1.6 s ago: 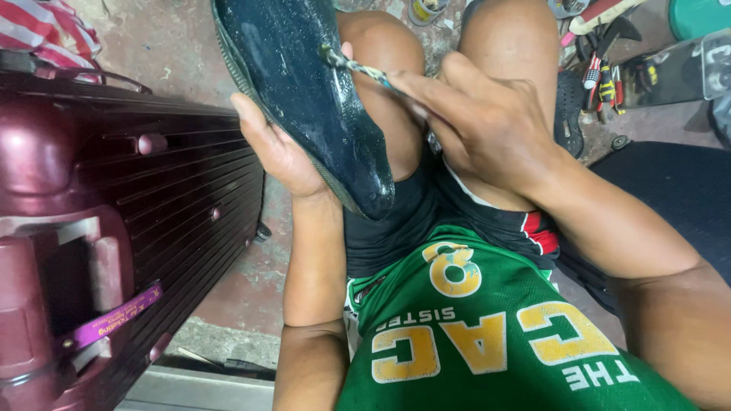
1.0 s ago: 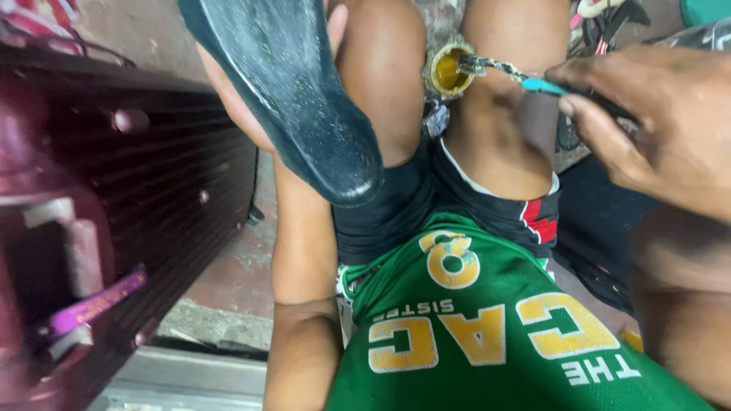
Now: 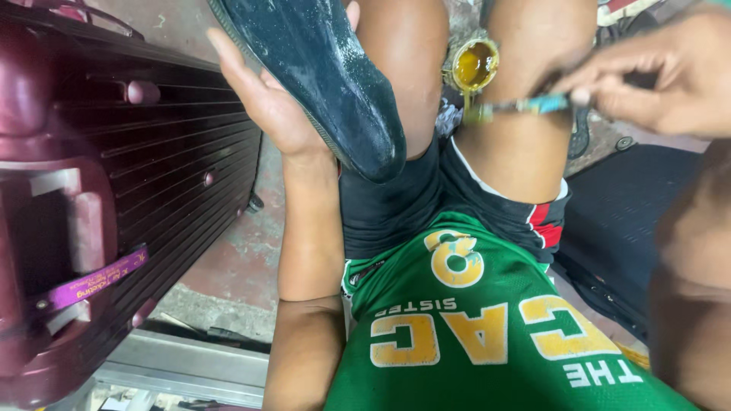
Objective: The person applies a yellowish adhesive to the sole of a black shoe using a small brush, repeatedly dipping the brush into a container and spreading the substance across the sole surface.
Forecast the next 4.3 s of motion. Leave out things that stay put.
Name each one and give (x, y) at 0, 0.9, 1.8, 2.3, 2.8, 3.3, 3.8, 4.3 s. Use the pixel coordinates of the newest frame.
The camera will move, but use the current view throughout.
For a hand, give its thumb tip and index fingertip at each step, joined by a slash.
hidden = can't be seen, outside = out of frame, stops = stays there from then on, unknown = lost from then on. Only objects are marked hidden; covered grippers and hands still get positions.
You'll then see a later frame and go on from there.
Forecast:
black shoe sole: (303, 48) outside outside (314, 4) (323, 2) outside (357, 4) (359, 10)
small teal-handled brush: (543, 104) (685, 46) (440, 24) (447, 28) (452, 71) (466, 47) (475, 33) (481, 28)
left hand: (213, 46)/outside (285, 53)/outside (280, 45)/outside (276, 42)/outside (266, 11)/outside outside outside outside
right hand: (583, 95)/(562, 88) (618, 67)/(610, 34) (474, 48)/(461, 11) (485, 50)/(467, 15) (484, 89)/(459, 59) (503, 69)/(479, 41) (511, 55)/(492, 33) (519, 50)/(495, 23)

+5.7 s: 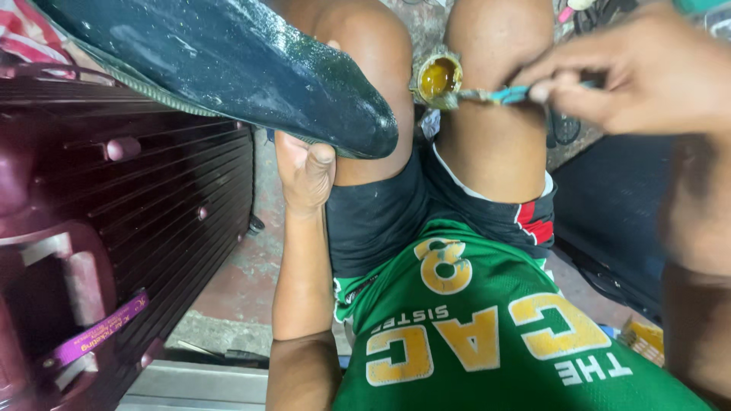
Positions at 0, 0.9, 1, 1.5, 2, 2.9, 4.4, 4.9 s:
black shoe sole: (217, 55) (228, 62) (224, 65) (204, 85) (203, 94) (309, 243) (240, 72) (318, 43)
small teal-handled brush: (512, 95) (434, 100) (421, 90) (416, 101) (425, 92) (434, 143) (499, 51) outside
left hand: (322, 157)/(314, 93) (323, 151)/(319, 94) (323, 149)/(319, 93) (338, 166)/(323, 112) (352, 168)/(344, 139) (350, 143)/(340, 105) (167, 193)/(302, 69) (269, 179)/(339, 102)
right hand: (545, 103)/(521, 91) (483, 111)/(454, 92) (473, 108)/(439, 89) (471, 117)/(431, 97) (484, 107)/(447, 89) (476, 166)/(445, 133) (517, 81)/(484, 122) (455, 50)/(437, 71)

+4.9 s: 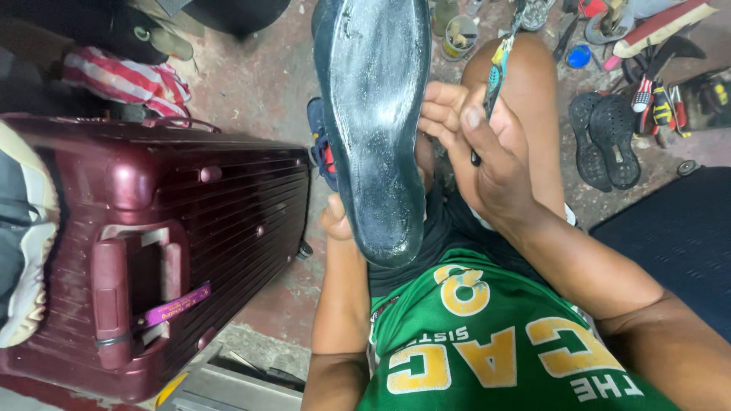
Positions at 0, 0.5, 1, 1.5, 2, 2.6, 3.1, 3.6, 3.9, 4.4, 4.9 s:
black shoe sole: (375, 103) (363, 84) (361, 90) (349, 86) (329, 82) (324, 97) (325, 106) (328, 97) (324, 89) (332, 84) (331, 86)
small teal-handled brush: (496, 75) (492, 72) (459, 158) (395, 172) (404, 177) (495, 151) (477, 130) (518, 150) (509, 176) (522, 147) (408, 179)
left hand: (329, 200)/(388, 145) (307, 132)/(357, 97) (316, 118)/(366, 79) (309, 133)/(351, 95) (268, 116)/(324, 56) (285, 117)/(323, 71) (293, 141)/(316, 86) (286, 126)/(329, 87) (284, 120)/(322, 75) (290, 114)/(335, 72) (283, 115)/(328, 72)
right hand: (471, 110)/(460, 125) (510, 82)/(472, 124) (472, 177)/(469, 144) (420, 197)/(397, 160) (444, 209)/(397, 172) (538, 200)/(500, 142) (494, 135)/(512, 126) (545, 160)/(524, 142) (540, 182)/(517, 166) (536, 162)/(543, 144) (434, 189)/(407, 167)

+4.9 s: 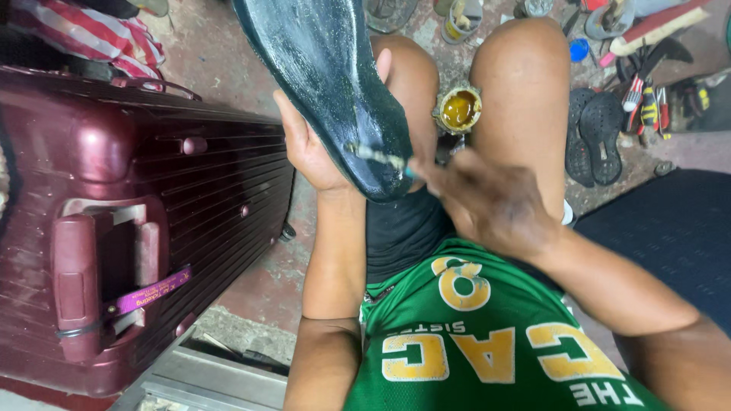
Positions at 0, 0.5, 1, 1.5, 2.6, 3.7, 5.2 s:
black shoe sole: (326, 63) (313, 68) (328, 78) (315, 73) (301, 83) (248, 106) (330, 178)
small teal-handled brush: (409, 169) (410, 164) (397, 158) (379, 150) (393, 171) (467, 87) (493, 128)
left hand: (272, 95)/(322, 46) (260, 103)/(304, 55) (239, 95)/(326, 13) (237, 112)/(298, 38) (244, 100)/(282, 54) (259, 128)/(263, 75) (292, 171)/(330, 125)
right hand: (436, 179)/(409, 157) (434, 183)/(415, 152) (438, 170)/(405, 150) (407, 180)/(386, 144) (427, 193)/(394, 161) (472, 106)/(448, 115) (520, 136)/(510, 129)

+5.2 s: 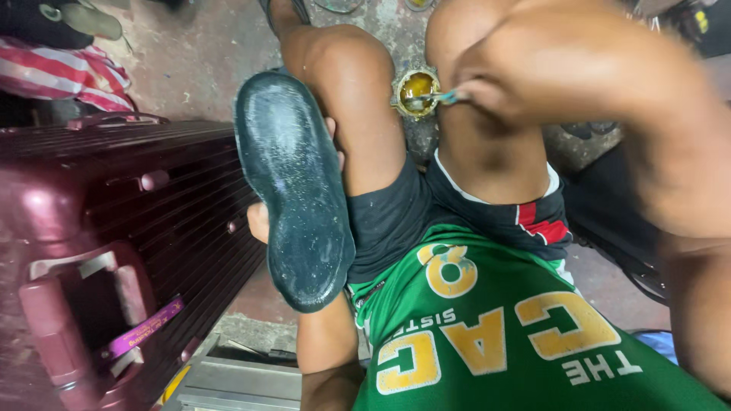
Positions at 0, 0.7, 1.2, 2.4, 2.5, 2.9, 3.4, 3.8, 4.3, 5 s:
black shoe sole: (294, 188) (297, 162) (317, 154) (310, 144) (309, 146) (310, 142) (296, 144) (282, 130) (258, 113) (241, 118)
small teal-handled brush: (449, 98) (388, 90) (332, 82) (314, 59) (309, 44) (331, 71) (337, 154) (352, 153) (352, 175) (445, 96)
left hand: (250, 193)/(281, 134) (244, 166)/(288, 107) (265, 152)/(310, 98) (256, 152)/(303, 107) (257, 150)/(302, 106) (258, 147)/(304, 105) (237, 141)/(283, 86) (221, 136)/(269, 83) (195, 107)/(216, 45) (215, 178)/(262, 114)
right hand: (477, 102)/(468, 95) (578, 112)/(555, 84) (371, 118)/(337, 83) (356, 104)/(313, 64) (353, 83)/(315, 49) (362, 96)/(340, 55) (362, 166)/(323, 145) (375, 167)/(343, 137) (394, 191)/(354, 175) (458, 101)/(474, 94)

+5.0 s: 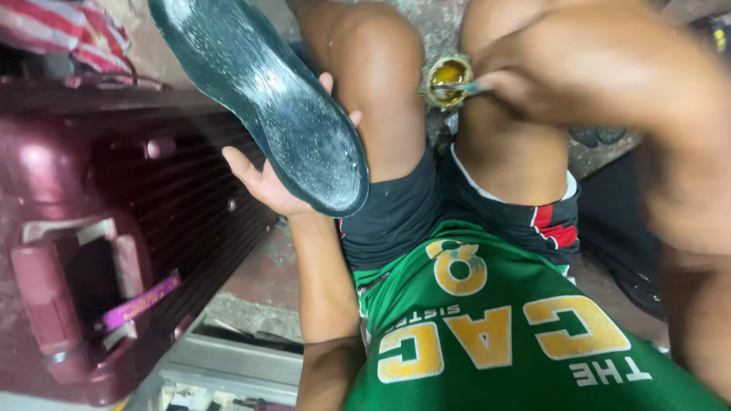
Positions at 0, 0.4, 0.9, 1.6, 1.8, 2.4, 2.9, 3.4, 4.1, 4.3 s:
black shoe sole: (263, 91) (279, 72) (304, 47) (300, 54) (303, 53) (302, 50) (305, 51) (295, 54) (306, 44) (313, 43)
small teal-handled brush: (472, 87) (585, 80) (361, 65) (370, 156) (347, 108) (376, 142) (385, 76) (366, 115) (487, 85) (485, 81)
left hand: (230, 152)/(285, 89) (254, 112)/(287, 67) (253, 85)/(315, 32) (215, 93)/(290, 11) (216, 95)/(289, 9) (205, 86)/(289, 5) (207, 89)/(297, 1) (201, 95)/(291, 8) (247, 57)/outside (246, 58)/outside
right hand: (486, 93)/(502, 88) (613, 70)/(569, 73) (387, 86)/(361, 61) (411, 146)/(367, 142) (391, 125)/(348, 108) (431, 135)/(374, 129) (416, 83)/(385, 66) (406, 126)/(357, 108) (510, 95)/(491, 65) (511, 89)/(494, 64)

